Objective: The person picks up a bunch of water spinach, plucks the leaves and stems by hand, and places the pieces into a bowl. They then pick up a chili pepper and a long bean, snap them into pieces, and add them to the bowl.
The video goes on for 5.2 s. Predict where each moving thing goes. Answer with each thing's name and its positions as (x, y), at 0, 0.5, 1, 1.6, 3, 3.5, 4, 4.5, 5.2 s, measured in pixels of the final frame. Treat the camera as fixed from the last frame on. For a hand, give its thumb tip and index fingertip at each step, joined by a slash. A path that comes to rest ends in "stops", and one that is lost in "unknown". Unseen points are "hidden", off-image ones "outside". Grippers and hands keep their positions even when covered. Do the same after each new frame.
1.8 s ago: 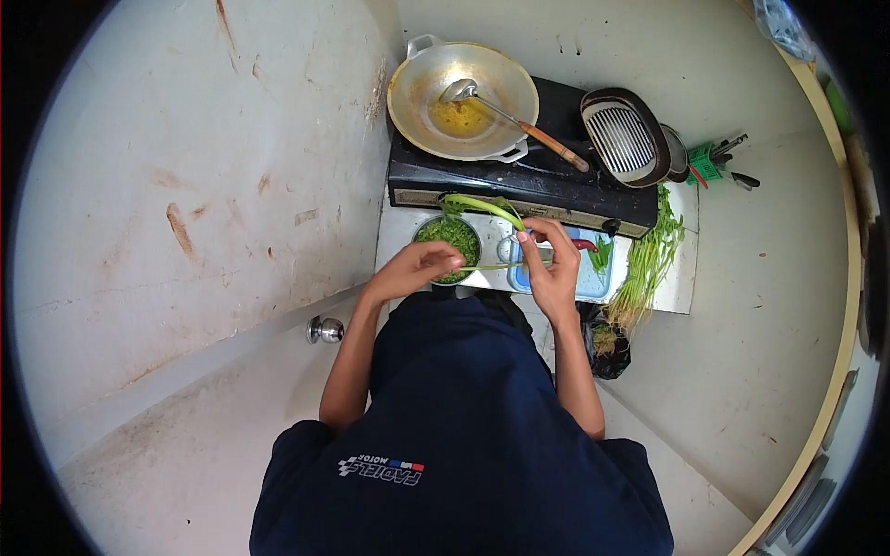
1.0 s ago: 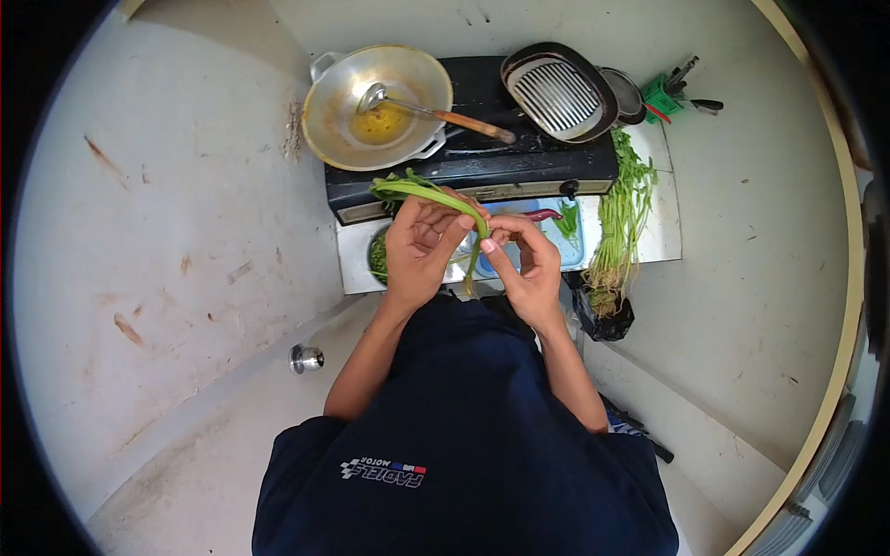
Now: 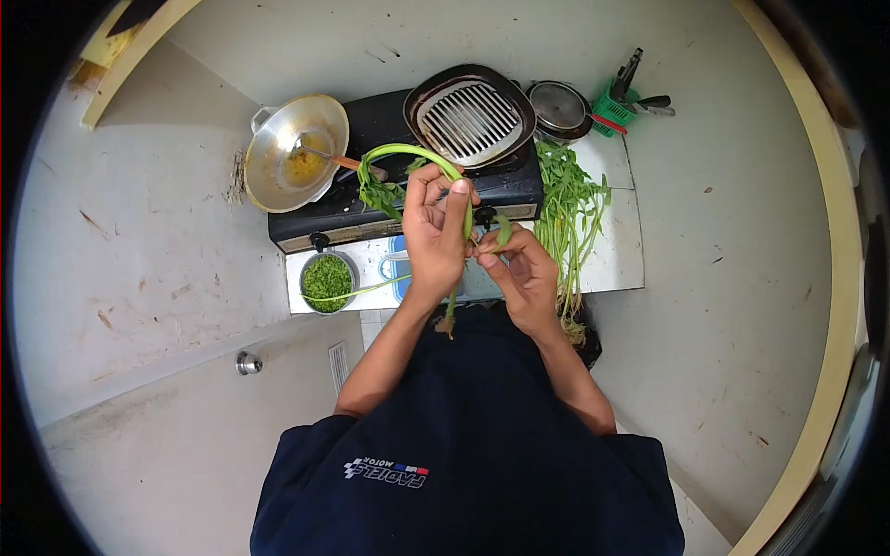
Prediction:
water spinach stalk with root: (448, 167) (463, 167) (412, 162) (402, 179) (375, 220) (366, 208) (407, 215) (430, 228) (434, 230)
water spinach leaf: (502, 231) (521, 235) (478, 207) (467, 228) (492, 253) (492, 249) hidden hidden hidden
left hand: (462, 183)/(455, 172) (473, 178)/(470, 167) (421, 174)/(419, 158) (410, 188)/(404, 174) (389, 217)/(380, 209) (357, 207)/(366, 211) (393, 216)/(408, 220) (427, 241)/(428, 229) (422, 236)/(438, 231)
right hand: (483, 257)/(484, 251) (492, 255)/(498, 247) (438, 228)/(444, 219) (432, 240)/(437, 238) (501, 264)/(505, 262) (506, 273)/(512, 272) (430, 240)/(421, 225) (441, 226)/(441, 226) (453, 254)/(456, 249)

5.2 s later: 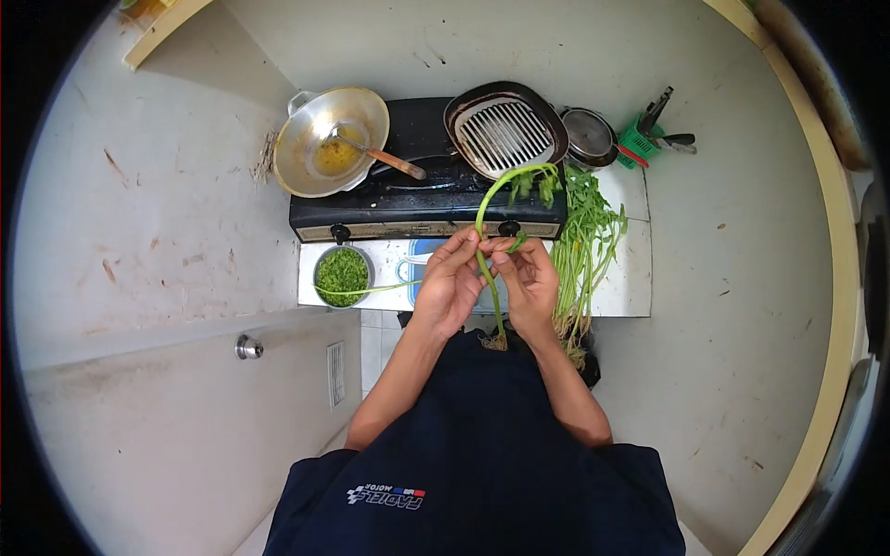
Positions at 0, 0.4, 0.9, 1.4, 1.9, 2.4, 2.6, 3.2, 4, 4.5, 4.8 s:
water spinach stalk with root: (480, 229) (512, 230) (531, 225) (542, 224) (549, 229) (534, 226) (520, 230) (501, 225) (438, 236) (425, 237) (426, 234)
water spinach leaf: (516, 243) (551, 241) (571, 234) (579, 233) (586, 233) (522, 266) (522, 263) (519, 264) stops
left hand: (467, 234)/(482, 231) (502, 234)/(516, 236) (521, 224)/(532, 228) (535, 228)/(545, 222) (540, 235)/(549, 231) (528, 236)/(528, 228) (525, 237)/(525, 229) (496, 232)/(499, 231) (434, 241)/(435, 238) (422, 244)/(422, 239) (422, 241)/(422, 236)
right hand: (496, 255)/(499, 251) (533, 252)/(537, 251) (552, 243)/(554, 242) (572, 233)/(572, 231) (562, 236)/(568, 229) (533, 239)/(536, 234) (528, 240)/(531, 235) (533, 252)/(530, 248) (528, 277)/(528, 275) (517, 289)/(522, 284) (516, 284)/(522, 280)

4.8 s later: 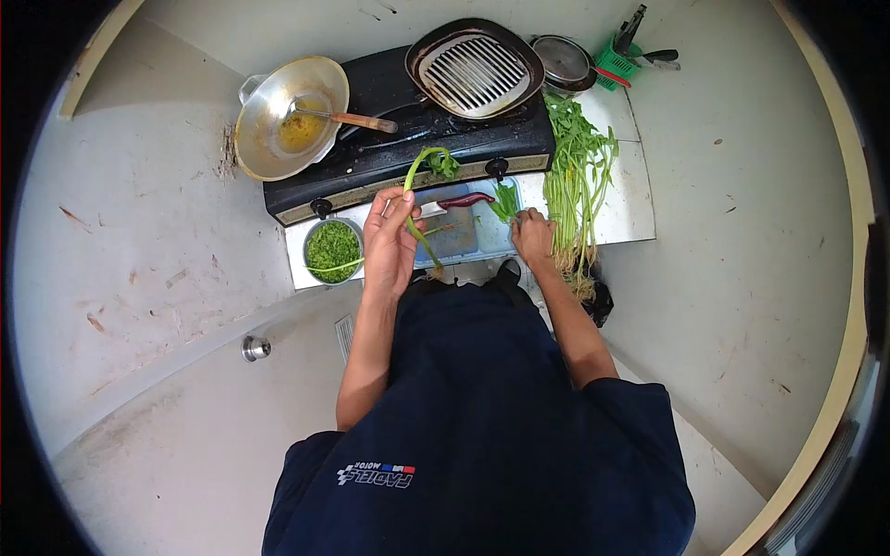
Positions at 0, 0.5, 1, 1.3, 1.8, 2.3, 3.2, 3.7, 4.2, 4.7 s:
water spinach stalk with root: (409, 188) (409, 179) (410, 173) (409, 171) (411, 171) (413, 175) (401, 177) (388, 184) (367, 187) (337, 193)
red-handled knife: (442, 204) (442, 204) (442, 204) (442, 204) (442, 204) (442, 204) (442, 204) (442, 204) (437, 206) (415, 204)
left hand: (407, 196)/(406, 191) (406, 187)/(407, 183) (408, 180)/(409, 177) (407, 176)/(408, 173) (410, 178)/(410, 174) (411, 181)/(413, 178) (398, 183)/(401, 179) (385, 190)/(387, 186) (366, 194)/(367, 190) (335, 199)/(338, 195)
right hand: (514, 223)/(520, 218) (520, 217)/(520, 215) (526, 202)/(527, 202) (523, 197)/(524, 197) (518, 223)/(519, 216) (516, 224)/(517, 219) (509, 206)/(508, 206) (497, 227)/(501, 223) (482, 206)/(487, 196) (458, 205)/(467, 196)

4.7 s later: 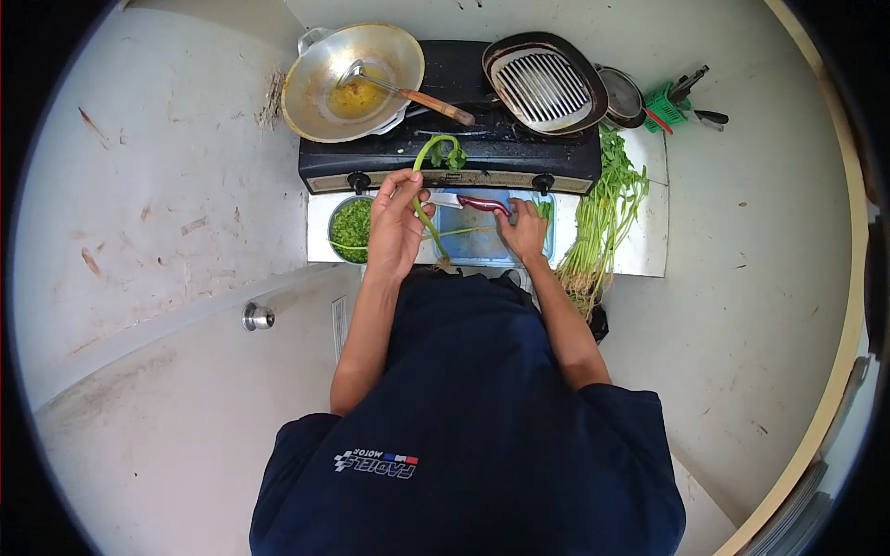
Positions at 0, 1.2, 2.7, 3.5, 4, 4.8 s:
water spinach stalk with root: (416, 172) (443, 171) (562, 211) (591, 221) (591, 228) (520, 206)
red-handled knife: (463, 200) (493, 205) stops
water spinach leaf: hidden hidden hidden hidden (625, 244) (550, 219)
left hand: (413, 178)/(415, 175) (439, 179)/(441, 175) (556, 223)/(554, 211) (582, 231)/(587, 229) (582, 225)/(589, 224) (516, 198)/(526, 192)
right hand: (503, 210)/(512, 203) (525, 226)/(528, 222) (596, 207)/(594, 194) (608, 236)/(605, 225) (604, 248)/(595, 244) (549, 240)/(555, 220)

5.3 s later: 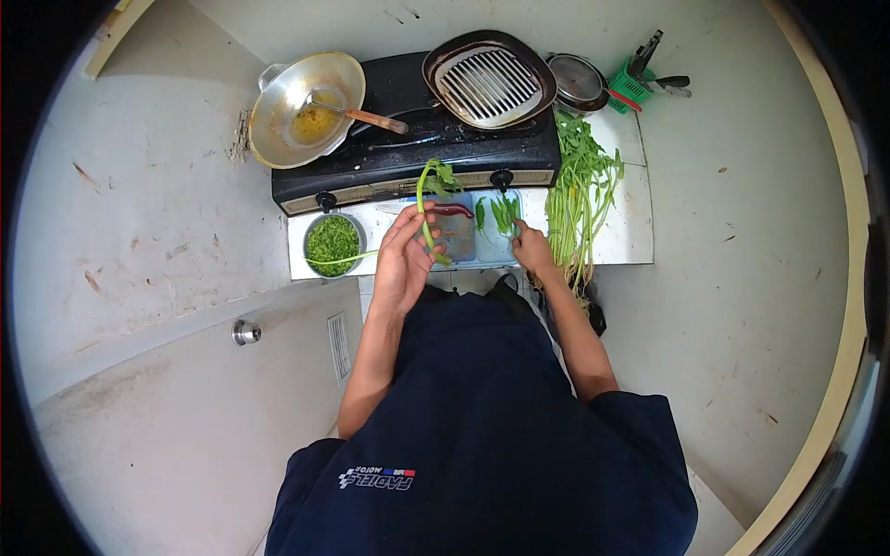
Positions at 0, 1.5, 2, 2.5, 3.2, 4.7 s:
water spinach stalk with root: (421, 208) (491, 193) (476, 191) (457, 198) (429, 201) (493, 225)
water spinach leaf: hidden (531, 209) (548, 201) (545, 200) (511, 205) hidden
left hand: (418, 214)/(429, 205) (487, 198)/(496, 195) (473, 185)/(482, 181) (457, 193)/(459, 191) (432, 204)/(437, 197) (489, 227)/(495, 220)
right hand: (518, 240)/(516, 222) (508, 206)/(507, 200) (522, 218)/(522, 213) (530, 228)/(535, 204) (514, 238)/(516, 204) (506, 210)/(497, 209)

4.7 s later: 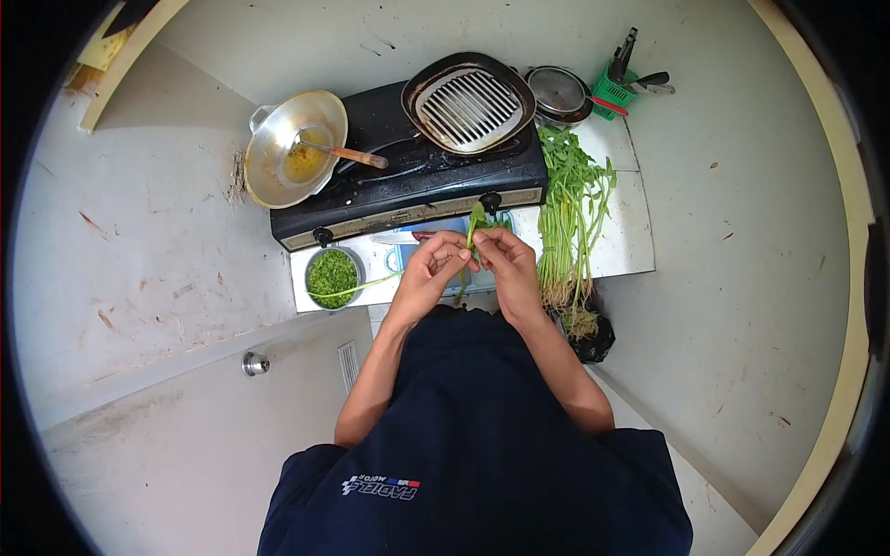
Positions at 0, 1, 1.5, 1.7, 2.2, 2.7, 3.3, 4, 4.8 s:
water spinach stalk with root: (469, 253) (479, 249) (415, 255) (406, 258) (386, 269) (398, 262) (447, 246) (496, 251) (443, 248)
water spinach leaf: hidden (517, 224) (520, 229) (503, 237) (497, 233) (501, 238) hidden hidden hidden
water spinach leaf: hidden hidden hidden hidden hidden hidden hidden (508, 206) (496, 240)
left hand: (466, 256)/(471, 248) (467, 235)/(476, 236) (393, 227)/(403, 227) (386, 234)/(395, 233) (363, 245)/(372, 243) (382, 241)/(387, 239) (442, 243)/(446, 236) (490, 246)/(501, 249) (427, 216)/(436, 216)
right hand: (480, 237)/(472, 237) (495, 248)/(491, 246) (507, 247)/(500, 256) (507, 259)/(502, 267) (496, 250)/(494, 257) (508, 264)/(513, 266) (491, 246)/(487, 242) (503, 241)/(506, 231) (491, 258)/(487, 257)

